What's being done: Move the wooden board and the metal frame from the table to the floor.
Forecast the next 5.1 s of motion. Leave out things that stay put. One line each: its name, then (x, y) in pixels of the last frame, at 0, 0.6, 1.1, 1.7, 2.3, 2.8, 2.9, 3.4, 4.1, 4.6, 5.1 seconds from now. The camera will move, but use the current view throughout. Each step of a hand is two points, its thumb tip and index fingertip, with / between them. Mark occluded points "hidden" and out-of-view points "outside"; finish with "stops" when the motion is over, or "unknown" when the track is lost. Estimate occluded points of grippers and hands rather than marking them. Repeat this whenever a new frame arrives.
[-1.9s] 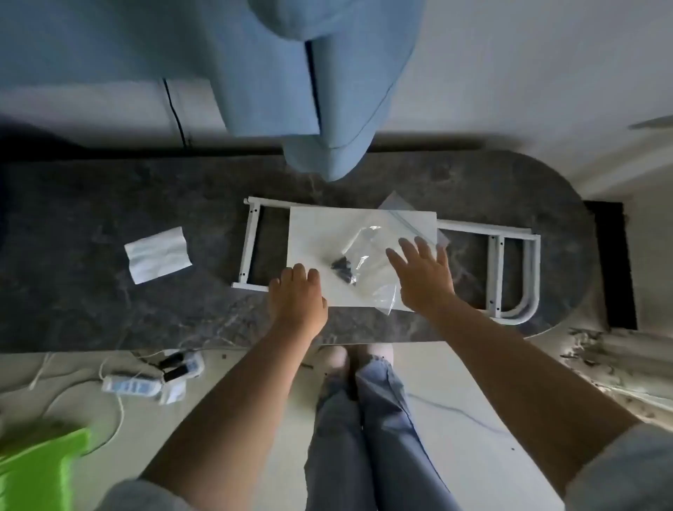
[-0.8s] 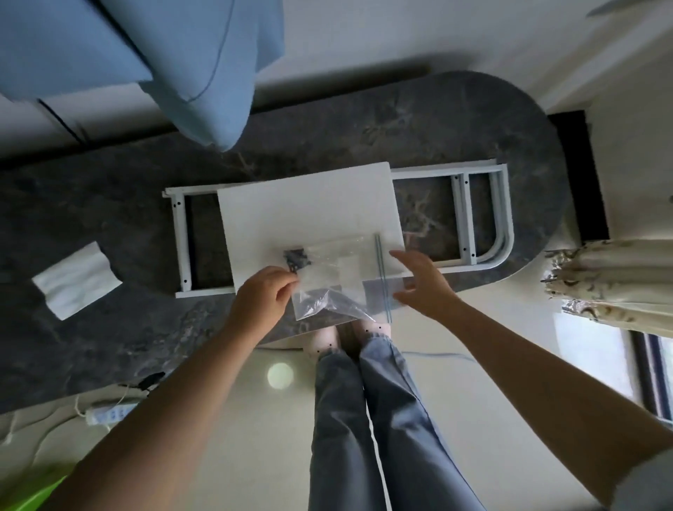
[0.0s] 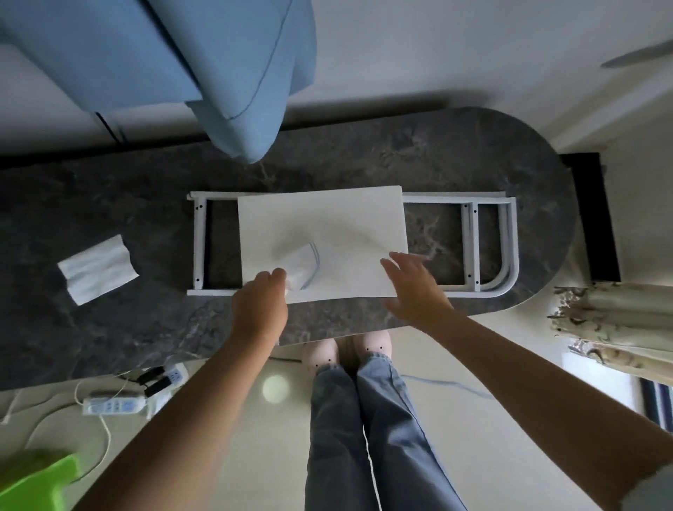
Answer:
clear plastic bag of screws: (294, 269) (269, 284) (203, 285) outside outside outside outside outside outside hidden hidden
white wooden board: (323, 244) (325, 261) (313, 253) outside outside outside outside outside outside outside hidden
left hand: (267, 283)/(273, 276) (233, 337)/(246, 323) (192, 378)/(195, 347) outside outside outside outside outside outside outside outside
right hand: (382, 291)/(382, 251) (387, 330)/(376, 307) (389, 302)/(356, 277) outside outside outside outside outside outside outside outside

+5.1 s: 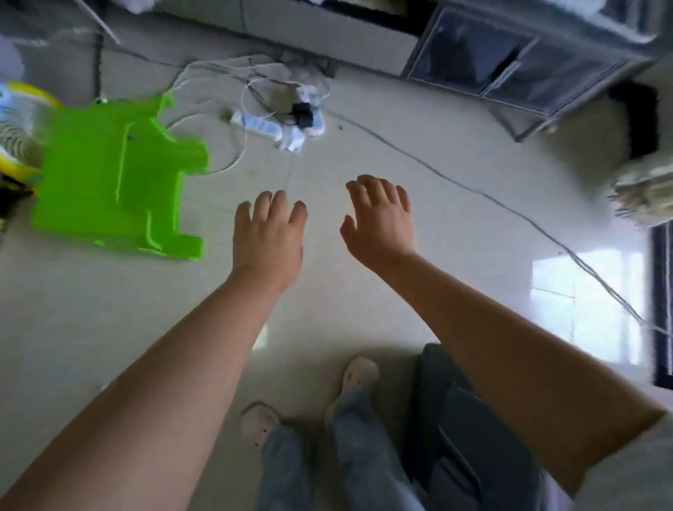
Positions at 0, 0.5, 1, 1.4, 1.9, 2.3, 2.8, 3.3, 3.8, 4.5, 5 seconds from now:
left hand: (273, 266)/(278, 236) (542, 41)/(557, 3) outside outside outside outside outside outside outside outside (506, 32)/(509, 5)
right hand: (351, 211)/(349, 176) (636, 40)/(646, 5) outside outside outside outside/(563, 2) outside outside outside outside outside

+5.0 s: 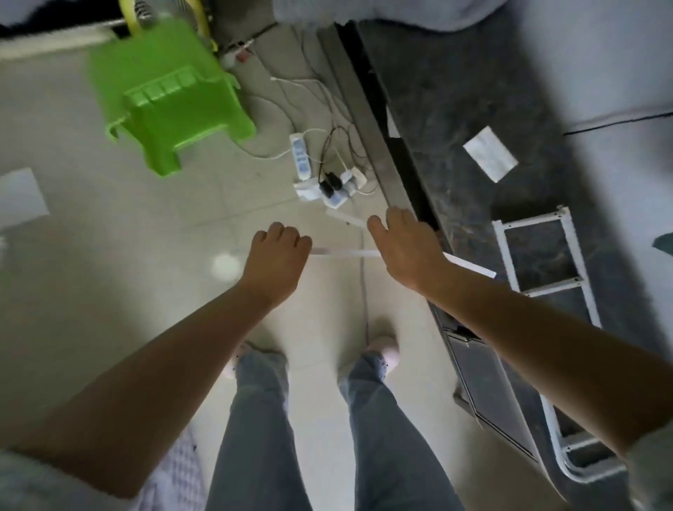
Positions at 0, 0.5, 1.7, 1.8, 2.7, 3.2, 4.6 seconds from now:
white wooden board: (410, 242) (81, 260) outside outside outside stops
white wooden board: (316, 253) outside outside outside outside outside outside
left hand: (270, 277)/(288, 262) (25, 339)/(31, 326) outside outside outside outside outside
right hand: (403, 253)/(387, 231) (132, 280)/(100, 265) outside outside outside outside outside

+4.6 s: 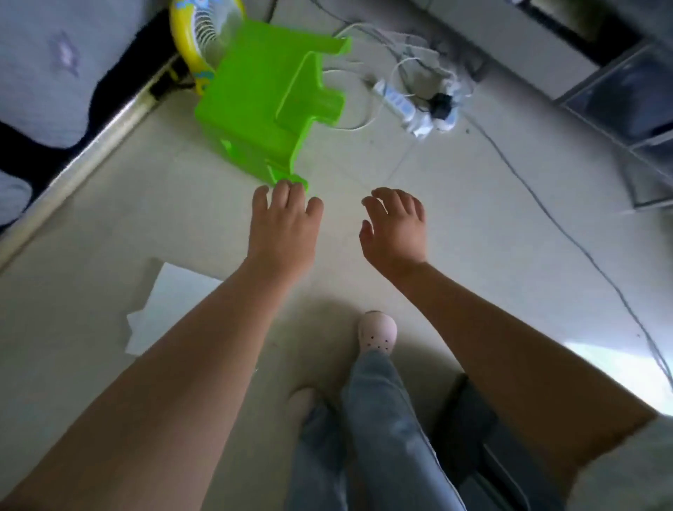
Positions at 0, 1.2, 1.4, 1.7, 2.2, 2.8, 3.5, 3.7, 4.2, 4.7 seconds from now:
white metal ladder-like frame: hidden outside outside outside outside outside outside outside (663, 144) (437, 263)
white metal ladder-like frame: hidden outside outside outside outside outside outside outside (608, 189) (425, 316)
left hand: (295, 242)/(301, 230) outside outside outside outside outside outside outside (634, 212)/(625, 183) (440, 342)/(417, 323)
right hand: (367, 234)/(361, 229) outside outside outside outside outside outside outside outside/(658, 152) (478, 253)/(453, 256)

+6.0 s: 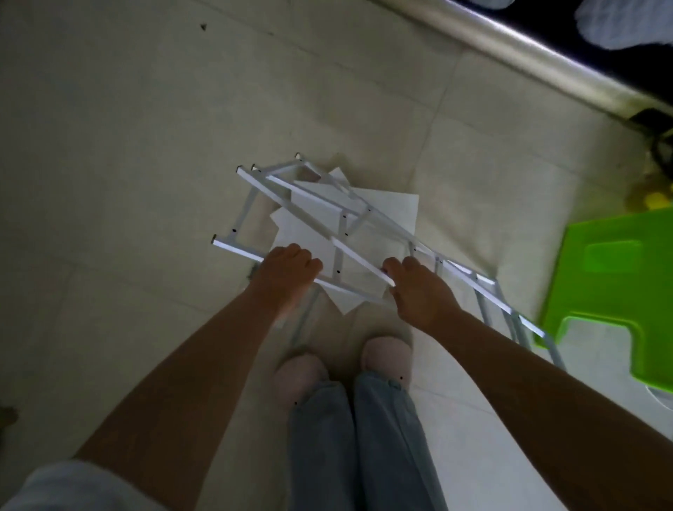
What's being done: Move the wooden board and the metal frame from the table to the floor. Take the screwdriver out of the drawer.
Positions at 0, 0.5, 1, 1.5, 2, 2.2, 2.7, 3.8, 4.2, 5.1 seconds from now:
white metal ladder-like frame: (394, 253) (377, 241) (402, 241) stops
left hand: (265, 313)/(296, 290) (297, 317)/(311, 297) (559, 288)/(555, 275) outside outside outside outside outside outside outside
right hand: (391, 287)/(382, 261) (380, 297)/(373, 278) (613, 332)/(609, 305) outside outside outside outside outside outside outside

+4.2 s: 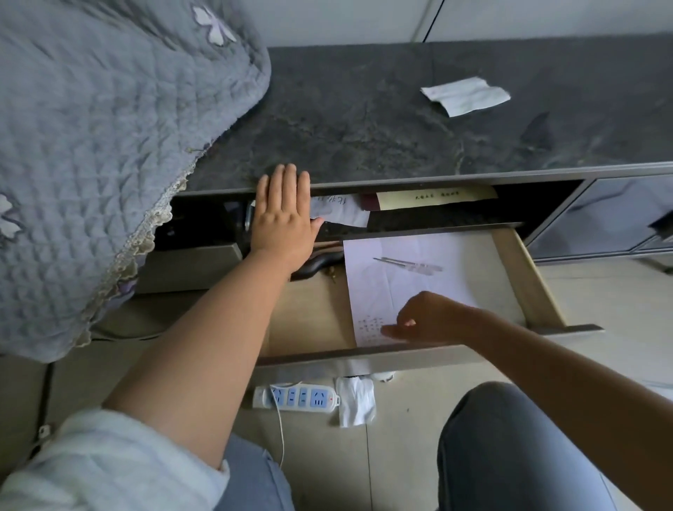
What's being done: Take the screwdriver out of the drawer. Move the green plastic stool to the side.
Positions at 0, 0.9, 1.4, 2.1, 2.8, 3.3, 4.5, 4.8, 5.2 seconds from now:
wooden drawer with gray front: (410, 355) (410, 355) (409, 324) (398, 248) (349, 281) hidden hidden hidden hidden
thin clear-handled screwdrivers: (410, 266) (398, 296) (380, 298) (371, 237) outside hidden hidden hidden hidden
left hand: (318, 210)/(298, 160) (318, 215)/(299, 155) (312, 232)/(300, 165) (287, 237)/(297, 170) outside unknown
right hand: (379, 323)/(393, 325) (377, 316)/(396, 297) (381, 314)/(389, 298) (383, 248)/(375, 240) outside/(274, 491) unknown

